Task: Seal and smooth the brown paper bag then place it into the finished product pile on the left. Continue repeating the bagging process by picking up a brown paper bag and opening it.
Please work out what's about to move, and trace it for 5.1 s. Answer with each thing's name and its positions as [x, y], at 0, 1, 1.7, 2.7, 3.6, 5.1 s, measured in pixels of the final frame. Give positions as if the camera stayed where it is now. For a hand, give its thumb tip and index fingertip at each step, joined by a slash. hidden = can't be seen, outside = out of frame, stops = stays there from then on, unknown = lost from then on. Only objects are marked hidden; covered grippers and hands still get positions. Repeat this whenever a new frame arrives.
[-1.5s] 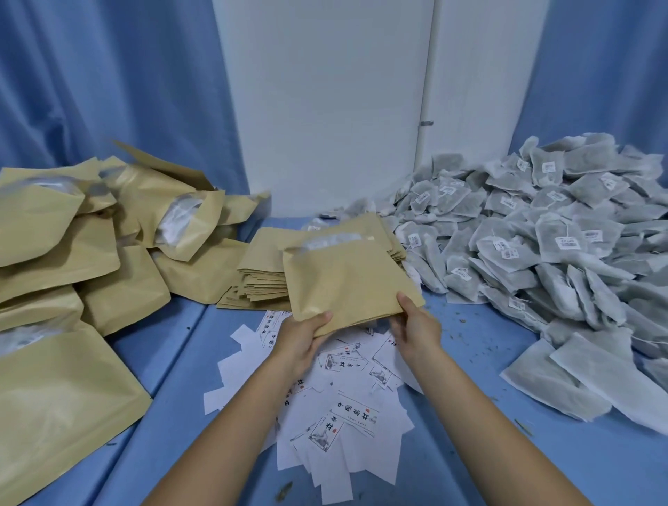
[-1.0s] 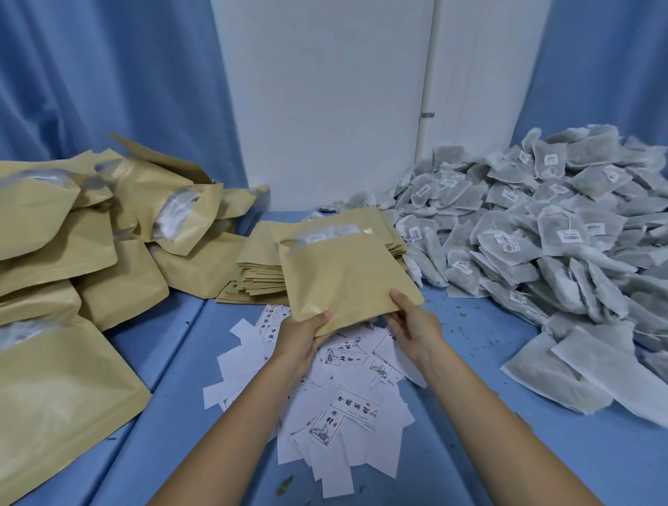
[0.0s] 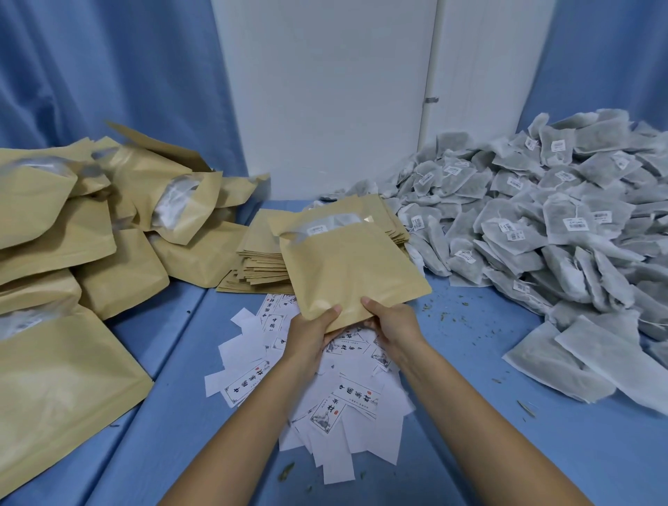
brown paper pouch with window: [350, 263] [349, 267] [347, 267] [217, 218] outside hidden
brown paper pouch with window: [261, 233] [261, 233] [261, 233] [261, 233] [261, 233] [350, 320]
left hand: [340, 307]/[335, 303] [328, 307]/[334, 325] [326, 303]/[325, 319] [160, 271]/[171, 254] [115, 266]/[131, 271] [441, 304]/[420, 314]
right hand: [361, 301]/[364, 302] [339, 312]/[340, 316] [382, 287]/[391, 289] [301, 252]/[289, 241] [193, 275]/[176, 281] [429, 280]/[399, 283]

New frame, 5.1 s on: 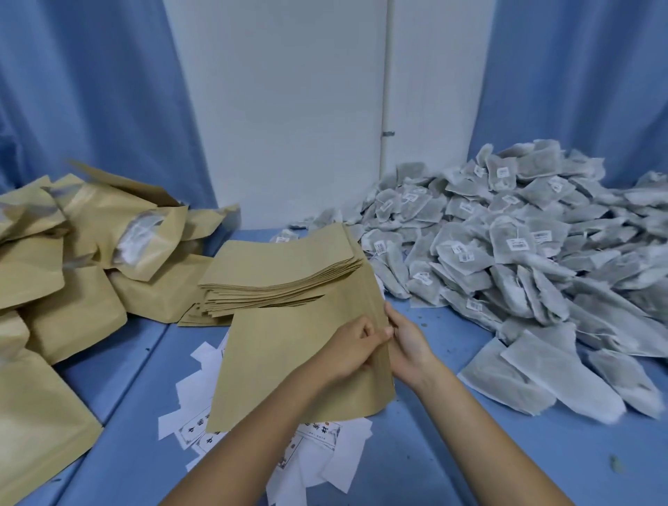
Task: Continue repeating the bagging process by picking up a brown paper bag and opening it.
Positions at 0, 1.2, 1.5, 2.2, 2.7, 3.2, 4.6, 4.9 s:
brown paper pouch with window: [297, 349] [292, 358] [290, 360] [286, 368] [285, 369] [310, 384] [309, 354] [281, 357]
left hand: [392, 327]/[372, 338] [361, 318]/[353, 330] [364, 311]/[358, 324] [341, 314]/[350, 323] [339, 318]/[344, 325] [344, 312]/[369, 301] [319, 314]/[311, 321] [349, 294]/[347, 316]
right hand: [381, 304]/[353, 309] [372, 317]/[369, 321] [368, 323]/[360, 323] [358, 326]/[352, 329] [361, 323]/[363, 337] [369, 328]/[367, 333] [368, 331]/[370, 328] [349, 312]/[342, 317]

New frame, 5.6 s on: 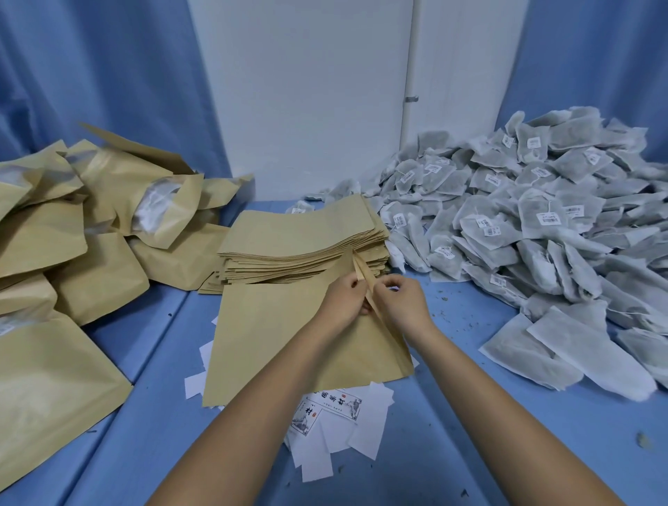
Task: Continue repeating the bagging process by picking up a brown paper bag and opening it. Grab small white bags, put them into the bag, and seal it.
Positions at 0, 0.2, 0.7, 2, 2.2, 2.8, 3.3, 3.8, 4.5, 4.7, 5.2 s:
brown paper pouch with window: [301, 332] [302, 333] [293, 339] [274, 335] [268, 331] [330, 337] [345, 332] [326, 333] [360, 324] [359, 316] [353, 317]
small white sachets: [566, 351] [566, 351] [566, 351] [566, 351] [566, 351] [566, 351] [490, 308] hidden hidden hidden hidden
handful of small white sachets: [561, 269] [561, 269] [561, 269] [561, 269] [561, 269] [561, 269] [561, 269] [561, 269] [564, 271] [532, 276] [495, 269]
left hand: [360, 282]/[372, 287] [362, 282]/[370, 291] [364, 292]/[360, 303] [371, 289]/[369, 294] [375, 287]/[363, 299] [454, 305]/[424, 317] [456, 295]/[424, 308] [426, 267]/[406, 297] [464, 269]/[432, 291] [453, 267]/[423, 288] [446, 268]/[419, 290]
right hand: [377, 285]/[369, 287] [378, 284]/[379, 298] [371, 300]/[362, 303] [349, 314]/[347, 304] [343, 316]/[338, 309] [452, 347]/[472, 300] [487, 303]/[497, 280] [403, 306]/[405, 306] [549, 314]/[556, 297] [511, 290]/[516, 299] [500, 285]/[519, 241]

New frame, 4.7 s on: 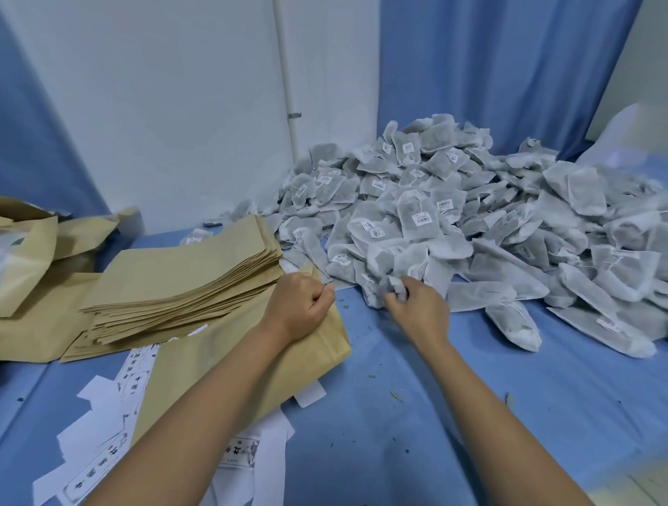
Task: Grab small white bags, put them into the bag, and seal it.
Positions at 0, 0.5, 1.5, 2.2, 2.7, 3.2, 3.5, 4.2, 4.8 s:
brown paper pouch with window: [238, 353] [230, 356] [140, 389] [90, 385] [67, 395] [62, 398] [60, 407] [115, 372] [141, 243]
handful of small white sachets: [405, 273] [380, 270] [266, 308] outside [162, 322] [158, 335] hidden hidden hidden
white printed paper label: hidden hidden hidden hidden [210, 390] [211, 349] [190, 353] hidden hidden
left hand: [327, 281]/[304, 307] [321, 283]/[299, 310] [205, 272]/[210, 307] [234, 307]/[216, 335] [139, 292]/[122, 327] [138, 303]/[120, 337] [157, 296]/[149, 332] [162, 279]/[153, 314] [175, 285]/[149, 259]
right hand: [393, 289]/[399, 296] [388, 285]/[397, 241] [271, 308]/[266, 308] [243, 273]/[252, 317] [208, 423]/[207, 387] [224, 337]/[228, 338] [171, 318]/[163, 326] [201, 287]/[187, 314] [233, 249]/[217, 249]

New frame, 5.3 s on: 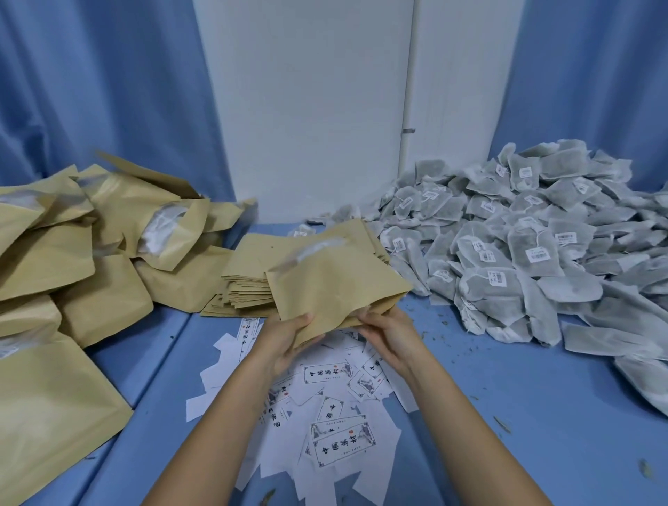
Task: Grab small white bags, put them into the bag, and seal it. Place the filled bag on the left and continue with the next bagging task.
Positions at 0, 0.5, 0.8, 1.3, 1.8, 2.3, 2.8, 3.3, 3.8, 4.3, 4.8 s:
brown paper pouch with window: [336, 287] [330, 280] [324, 292] [320, 287] [322, 285] [325, 288] [327, 289] [331, 288] [317, 286] [195, 264] outside
left hand: [314, 317]/[308, 311] [319, 328]/[311, 316] [305, 338]/[298, 329] [292, 324]/[290, 328] [306, 323]/[298, 327] [310, 329]/[304, 332] [314, 336]/[310, 340] [309, 330]/[316, 344] [286, 329]/[290, 346] [151, 292]/[146, 311] outside
right hand: [357, 318]/[352, 304] [364, 293]/[360, 297] [374, 306]/[373, 311] [370, 314]/[372, 318] [354, 309]/[358, 315] [334, 326]/[337, 324] [324, 330]/[328, 330] [323, 332]/[327, 336] [354, 308]/[368, 314] [268, 267]/[271, 268] [103, 216]/[112, 208]

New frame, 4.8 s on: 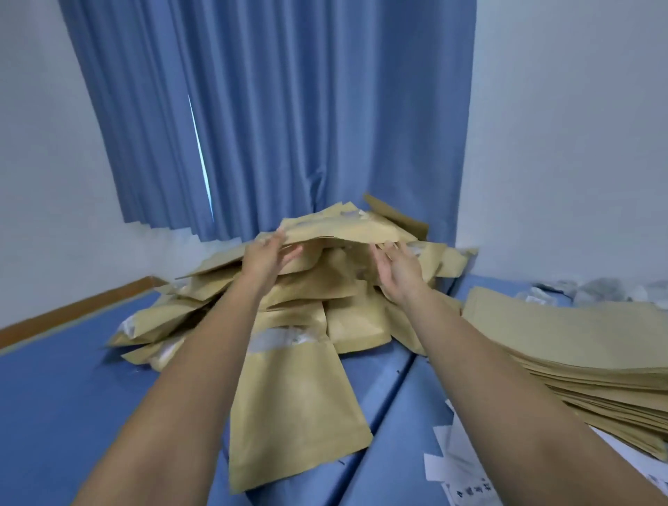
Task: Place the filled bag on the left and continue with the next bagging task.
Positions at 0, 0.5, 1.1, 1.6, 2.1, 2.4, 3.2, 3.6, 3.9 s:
brown paper pouch with window: [336, 227] [411, 311] stops
brown paper pouch with window: [569, 334] [569, 334] [559, 330] [547, 367] [557, 384] [559, 426] [549, 417] [551, 416] [530, 407]
left hand: [285, 231]/[290, 240] [338, 267]/[326, 267] [526, 378]/[538, 357] [572, 448]/[576, 407] outside outside outside outside outside
right hand: [390, 253]/[392, 247] [369, 295]/[369, 290] [565, 385]/[563, 375] outside outside outside outside outside outside

